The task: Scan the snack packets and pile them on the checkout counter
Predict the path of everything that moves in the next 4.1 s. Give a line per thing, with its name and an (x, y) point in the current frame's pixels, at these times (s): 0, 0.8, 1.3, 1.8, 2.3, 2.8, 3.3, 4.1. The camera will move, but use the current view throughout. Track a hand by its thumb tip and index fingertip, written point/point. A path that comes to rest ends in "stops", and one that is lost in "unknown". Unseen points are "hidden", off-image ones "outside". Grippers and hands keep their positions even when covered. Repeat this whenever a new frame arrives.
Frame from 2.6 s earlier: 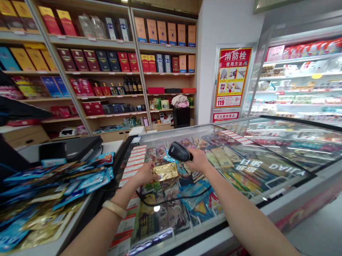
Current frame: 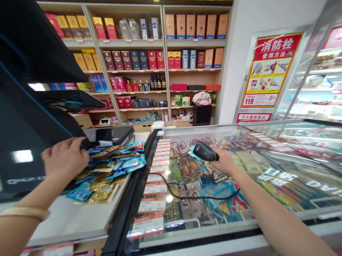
black handheld barcode scanner: (205, 151) (209, 144) (202, 149) (195, 155) (195, 156) (197, 156) (200, 156) (208, 145)
small blue snack packet: (192, 151) (197, 146) (177, 146) (176, 153) (176, 153) (173, 152) (91, 141) hidden
left hand: (87, 150)/(90, 143) (197, 150)/(193, 142) (174, 147)/(169, 144) (173, 153)/(167, 151) (173, 154)/(167, 151) (171, 152)/(166, 150) (87, 137)/(86, 139) (162, 141)/(161, 133)
right hand: (209, 160)/(206, 153) (213, 153)/(213, 147) (207, 158)/(206, 152) (200, 164)/(200, 159) (200, 165)/(200, 160) (201, 166)/(200, 159) (203, 163)/(200, 158) (213, 155)/(211, 149)

